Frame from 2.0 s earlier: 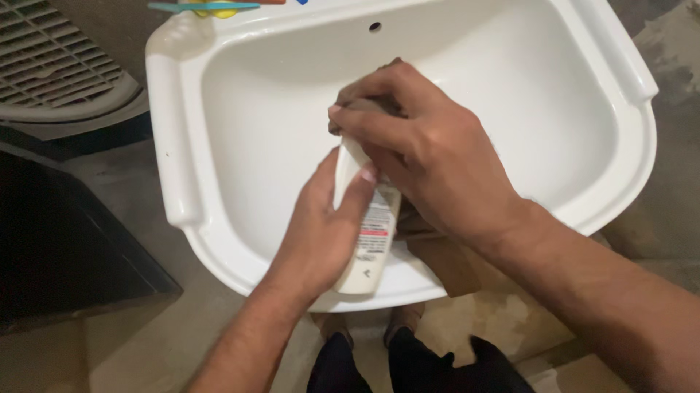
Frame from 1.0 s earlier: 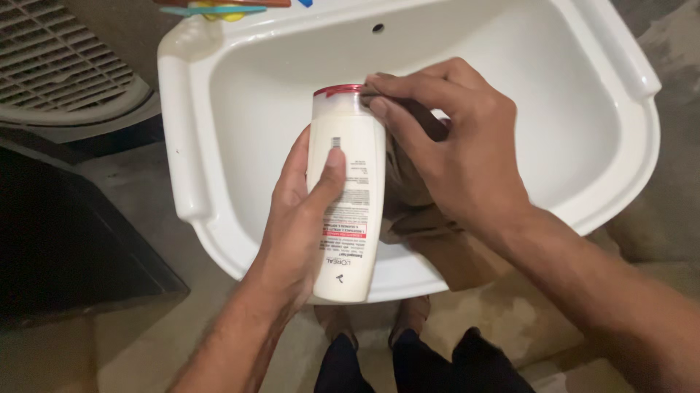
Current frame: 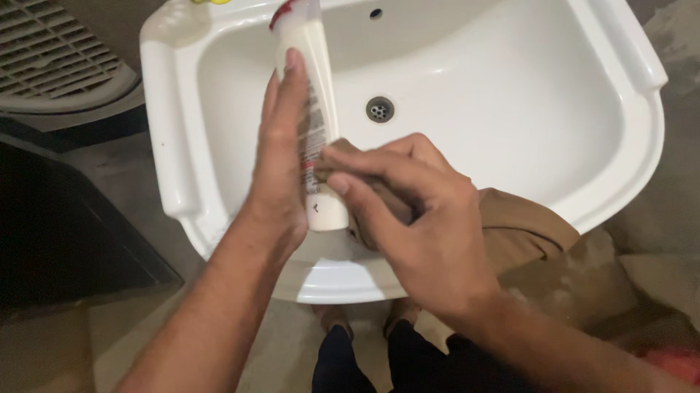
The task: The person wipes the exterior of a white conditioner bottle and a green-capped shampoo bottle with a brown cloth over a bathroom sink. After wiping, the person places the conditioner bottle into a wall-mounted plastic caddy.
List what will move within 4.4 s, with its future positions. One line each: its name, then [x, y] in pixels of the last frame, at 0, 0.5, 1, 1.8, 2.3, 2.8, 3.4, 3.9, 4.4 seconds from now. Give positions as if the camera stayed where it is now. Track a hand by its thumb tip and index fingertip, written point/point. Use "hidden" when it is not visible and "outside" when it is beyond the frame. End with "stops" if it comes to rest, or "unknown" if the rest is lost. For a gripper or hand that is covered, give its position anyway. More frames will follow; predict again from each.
white conditioner bottle with red cap: [314, 118] [322, 128] [336, 147] [360, 135] [341, 138] [363, 162] [366, 167] [377, 184] [363, 175]
brown cloth: [498, 224] [501, 230] [435, 238] [440, 231] [452, 148] [433, 168] [438, 148] [430, 180] [427, 195]
left hand: [290, 67]/[326, 60] [270, 76]/[353, 86] [278, 82]/[356, 77] [342, 122]/[344, 75] [348, 132]/[347, 106] [380, 160]/[379, 122] [378, 161]/[370, 117] [385, 151]/[399, 150] [316, 125]/[386, 178]
right hand: [345, 195]/[337, 164] [316, 172]/[301, 148] [317, 88]/[311, 59] [332, 73]/[324, 46] [468, 36]/[445, 20] [423, 54]/[400, 34] [439, 88]/[426, 45] [433, 117]/[412, 82] [421, 129]/[382, 97]

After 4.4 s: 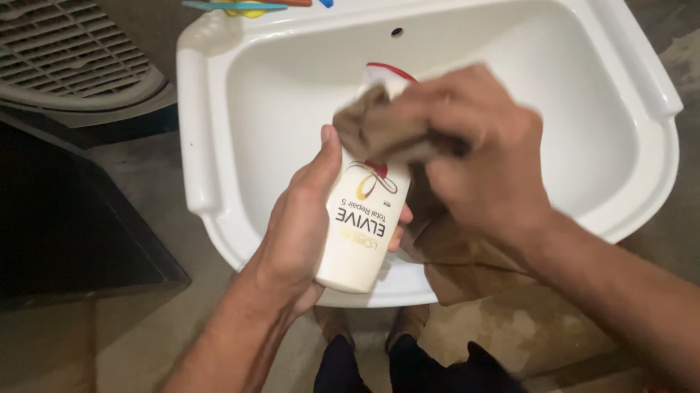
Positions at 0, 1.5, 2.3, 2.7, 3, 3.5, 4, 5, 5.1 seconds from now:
white conditioner bottle with red cap: [370, 180] [362, 178] [355, 167] [352, 150] [343, 134] [333, 141] [371, 156] [356, 159] [357, 161]
brown cloth: [432, 202] [413, 221] [370, 216] [422, 220] [378, 198] [381, 250] [453, 200] [474, 194] [467, 193]
left hand: [325, 131]/[392, 184] [326, 147]/[386, 151] [306, 139]/[365, 144] [303, 122]/[355, 107] [292, 114]/[349, 108] [284, 127]/[343, 103] [316, 125]/[376, 131] [300, 132]/[376, 128] [304, 130]/[379, 128]
right hand: [427, 136]/[390, 105] [371, 165]/[327, 137] [381, 215]/[341, 194] [361, 122]/[326, 81] [376, 186]/[339, 156] [403, 243]/[346, 228] [436, 106]/[404, 82] [512, 100]/[488, 112] [486, 101]/[464, 115]

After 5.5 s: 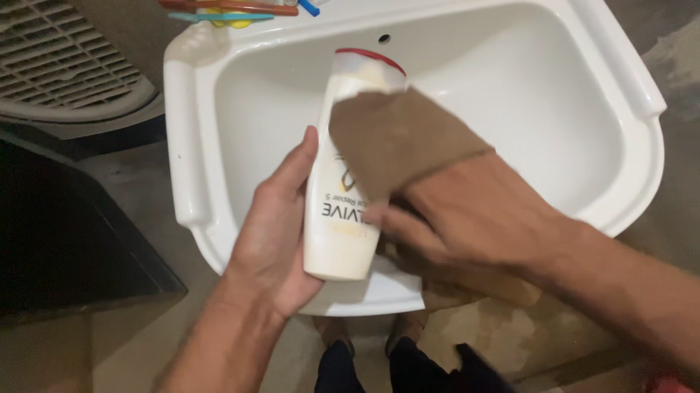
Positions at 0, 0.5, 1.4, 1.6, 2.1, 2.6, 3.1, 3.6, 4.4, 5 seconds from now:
white conditioner bottle with red cap: [345, 169] [336, 147] [360, 151] [346, 151] [384, 156] [361, 151] [325, 146] [355, 152] [366, 201] [327, 165]
brown cloth: [410, 158] [382, 215] [424, 202] [412, 174] [435, 159] [413, 232] [398, 254] [411, 281] [432, 244] [435, 260]
left hand: [309, 132]/[374, 132] [294, 114]/[370, 122] [338, 140]/[370, 128] [337, 136]/[365, 130] [378, 138]/[358, 79] [356, 107]/[345, 71] [289, 118]/[281, 111] [345, 131]/[332, 111] [359, 185]/[359, 168] [305, 140]/[281, 119]
right hand: [384, 208]/[404, 212] [371, 325]/[348, 271] [399, 123]/[392, 128] [414, 152]/[398, 153] [413, 115]/[381, 119] [383, 158]/[368, 185] [354, 201]/[345, 209] [374, 246]/[357, 230] [422, 162]/[424, 159] [393, 192]/[380, 169]

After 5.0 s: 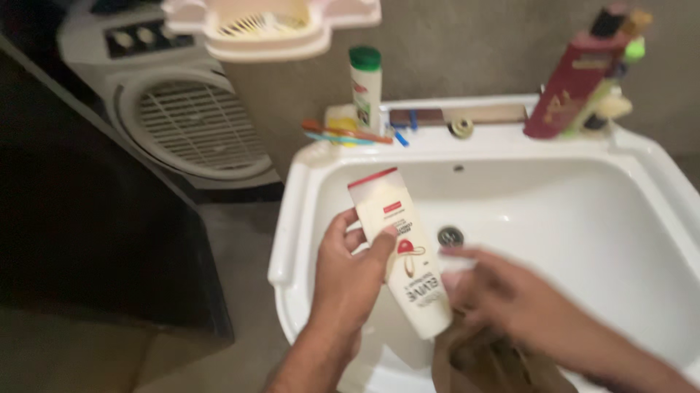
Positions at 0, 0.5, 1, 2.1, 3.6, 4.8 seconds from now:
white conditioner bottle with red cap: [402, 251] [382, 166] [333, 6] outside outside outside
left hand: [391, 230]/[373, 208] [324, 136]/[313, 134] outside outside outside outside
right hand: [454, 285]/[445, 261] [428, 191]/[433, 203] [388, 29]/[387, 55] outside outside outside

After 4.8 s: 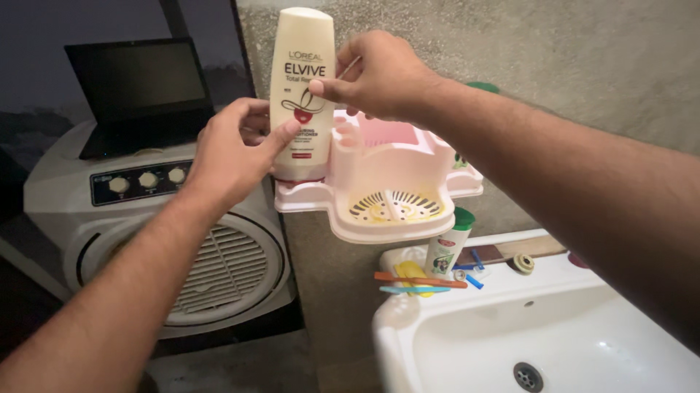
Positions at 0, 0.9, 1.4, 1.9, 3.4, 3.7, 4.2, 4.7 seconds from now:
white conditioner bottle with red cap: [302, 96] [310, 74] [458, 131] [528, 296] [381, 98] [385, 103] [383, 99] [409, 49]
left hand: [299, 127]/[275, 111] [290, 105]/[277, 100] [461, 172]/[436, 161] [491, 341]/[471, 326] [339, 138]/[344, 128] [340, 139]/[345, 129] [345, 139]/[351, 133] [382, 138]/[389, 151]
right hand: [315, 92]/[338, 89] [340, 61]/[343, 53] [508, 106]/[497, 133] [536, 278]/[539, 285] [399, 93]/[398, 91] [408, 95]/[417, 68] [408, 82]/[422, 38] [465, 6]/[460, 18]

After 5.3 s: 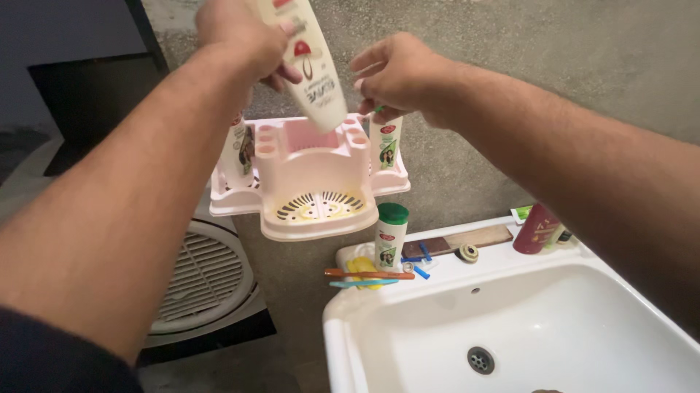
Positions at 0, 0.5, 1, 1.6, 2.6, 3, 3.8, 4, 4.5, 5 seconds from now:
white conditioner bottle with red cap: [305, 55] [309, 97] [324, 108] [311, 127] [311, 127] [311, 127] hidden hidden hidden hidden
brown cloth: [545, 391] [545, 391] [545, 391] [545, 391] [545, 391] [545, 391] [545, 391] outside outside outside
small green-capped shampoo bottle: [389, 237] [389, 237] [389, 237] [389, 237] [390, 242] [405, 245] [449, 390] outside outside outside
left hand: [296, 25]/[284, 46] [304, 78]/[294, 77] [316, 43]/[281, 6] [387, 156]/[371, 142] [408, 247]/[361, 217] [419, 252]/[390, 227] [454, 347]/[451, 351] [443, 362]/[456, 370] [434, 369]/[466, 367] [438, 390]/[476, 388]
right hand: [358, 87]/[356, 68] [353, 88]/[348, 64] [344, 84]/[340, 67] [464, 135]/[463, 118] [463, 273]/[455, 259] [455, 277]/[449, 259] [594, 392]/[582, 387] outside [557, 340]/[531, 346] outside

